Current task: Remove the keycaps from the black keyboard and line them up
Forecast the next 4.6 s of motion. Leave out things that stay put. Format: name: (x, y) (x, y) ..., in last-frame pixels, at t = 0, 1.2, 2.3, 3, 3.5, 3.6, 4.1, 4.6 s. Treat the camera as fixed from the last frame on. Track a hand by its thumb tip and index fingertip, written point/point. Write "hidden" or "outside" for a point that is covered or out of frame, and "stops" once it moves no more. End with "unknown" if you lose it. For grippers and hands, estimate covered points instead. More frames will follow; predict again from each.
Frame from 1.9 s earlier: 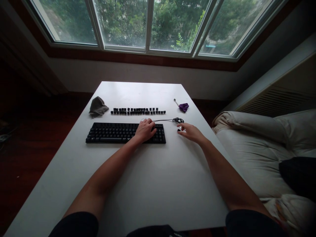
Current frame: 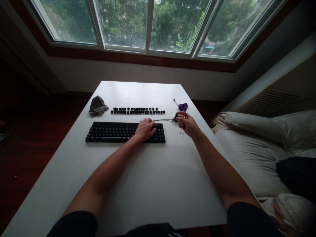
black keyboard: (126, 132) (126, 132) (126, 132) (128, 133) (131, 133) (132, 136) (140, 141) (144, 140)
wire keycap puller: (182, 123) (173, 114) (174, 117) (170, 125) (172, 123) (172, 123) (174, 120) (175, 119)
black keycap: (176, 119) (167, 112) stops
left hand: (156, 129)/(155, 127) (156, 128)/(155, 127) (156, 128)/(155, 127) (97, 119)/(97, 119) (97, 122)/(100, 119) (97, 122)/(100, 120) (109, 126)/(112, 127) (111, 125)/(113, 127)
right hand: (177, 118)/(177, 115) (168, 113)/(167, 110) (169, 110)/(167, 115) (168, 122)/(165, 125) (169, 121)/(166, 123) (169, 121)/(166, 124) (172, 121)/(171, 121) (174, 120)/(176, 123)

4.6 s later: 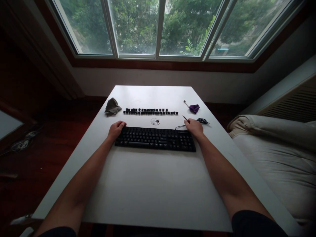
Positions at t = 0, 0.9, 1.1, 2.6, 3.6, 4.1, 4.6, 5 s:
black keyboard: (155, 139) (156, 136) (156, 136) (162, 137) stops
wire keycap puller: (186, 120) (188, 122) (188, 121) (163, 119) (137, 121) (136, 121) (135, 122) (131, 122)
right hand: (186, 121)/(188, 124) (187, 122)/(188, 126) (186, 122)/(187, 126) (161, 118)/(157, 122) (137, 117)/(133, 118) (135, 116)/(137, 121) (130, 118)/(134, 123) (123, 119)/(130, 124)

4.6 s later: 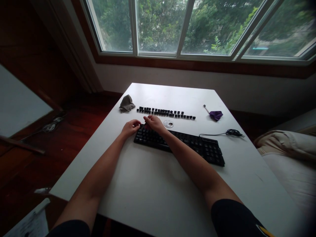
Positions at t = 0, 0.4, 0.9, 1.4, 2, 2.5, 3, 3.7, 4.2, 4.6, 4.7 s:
wire keycap puller: (147, 122) (143, 121) (141, 122) (140, 124) (140, 125) (144, 124) (144, 124) (144, 123) (146, 123) stops
black keycap: hidden hidden hidden hidden hidden (140, 126) (141, 125) (140, 123) (135, 117) (137, 113) (137, 113)
left hand: (140, 127)/(141, 125) (140, 127)/(141, 125) (140, 127)/(141, 126) (138, 128)/(139, 128) (139, 128)/(139, 127) (141, 127)/(140, 130) (141, 125)/(142, 126) (139, 123)/(138, 125) (134, 116)/(133, 120) (136, 112)/(135, 113) (136, 112)/(135, 113)
right hand: (142, 117)/(146, 122) (135, 118)/(142, 123) (134, 120)/(141, 125) (136, 128)/(138, 126) (137, 130)/(140, 128) (141, 126)/(143, 126) (142, 126)/(143, 123) stops

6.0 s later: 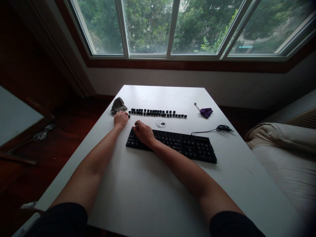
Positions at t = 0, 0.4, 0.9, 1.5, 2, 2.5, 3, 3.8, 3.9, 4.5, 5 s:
wire keycap puller: (137, 126) (137, 126) (137, 126) (137, 126) (137, 126) (137, 126) (147, 117) (150, 112) (151, 112) (154, 110) (153, 112)
left hand: (127, 115)/(128, 115) (126, 116)/(127, 114) (127, 116)/(129, 115) (128, 116)/(130, 115) (128, 117)/(130, 117) (129, 117)/(130, 116) (130, 122)/(131, 122) (135, 127)/(137, 126) stops
right hand: (134, 128)/(135, 126) (134, 128)/(135, 126) (134, 128)/(135, 126) (134, 128)/(135, 126) (134, 128)/(135, 126) (133, 129)/(135, 127) (145, 114)/(143, 119) (148, 113)/(145, 110) (146, 114)/(146, 111) (148, 114)/(148, 114) (150, 111)/(151, 114)

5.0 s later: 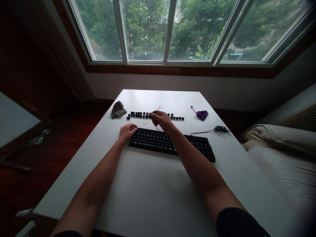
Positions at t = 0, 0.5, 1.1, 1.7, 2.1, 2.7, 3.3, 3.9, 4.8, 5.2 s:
wire keycap puller: (153, 115) (146, 124) (144, 126) (141, 129) (143, 131) (143, 132) (145, 130) (149, 127) (150, 127) (153, 126)
left hand: (137, 129)/(137, 128) (137, 129)/(138, 127) (138, 130)/(139, 127) (138, 130)/(139, 127) (138, 130)/(140, 128) (137, 130)/(140, 129) (139, 135)/(142, 134) (141, 134)/(141, 131) (143, 134)/(144, 129) (143, 133)/(145, 130)
right hand: (150, 113)/(150, 117) (143, 123)/(144, 125) (142, 125)/(143, 127) (140, 133)/(139, 131) (142, 133)/(141, 133) (142, 134)/(140, 133) (143, 132)/(143, 132) (146, 127)/(146, 129) (149, 126)/(148, 127) (150, 125)/(150, 127)

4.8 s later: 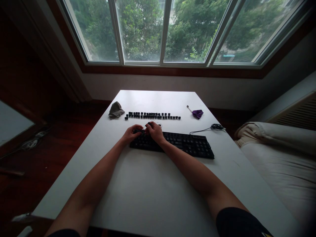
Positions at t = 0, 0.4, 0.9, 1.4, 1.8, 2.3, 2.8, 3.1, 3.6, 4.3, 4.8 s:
black keyboard: (171, 143) (171, 143) (172, 143) (172, 143) (172, 143) (172, 143) (172, 143) (172, 143) (164, 142) stops
wire keycap puller: (149, 126) (151, 125) (151, 136) (154, 150) (154, 149) (154, 149) (154, 148) (153, 148) (146, 143) (146, 123) (140, 124)
black keycap: (143, 130) (142, 130) (129, 121) (130, 118) stops
left hand: (141, 133)/(143, 128) (141, 133)/(143, 129) (129, 124)/(129, 121) (130, 120)/(132, 118) (131, 119)/(132, 117) (130, 119)/(132, 118) (131, 118)/(132, 117) (133, 121)/(134, 123) (136, 130)/(138, 129) (129, 134)/(136, 129) (130, 133)/(135, 124)
right hand: (147, 125)/(147, 127) (148, 124)/(148, 126) (147, 142)/(146, 144) (152, 153)/(151, 152) (152, 151)/(151, 151) (151, 150)/(151, 150) (151, 150)/(150, 149) (150, 149)/(150, 149) (142, 146)/(143, 146) (144, 126)/(145, 125) (138, 124)/(137, 123)

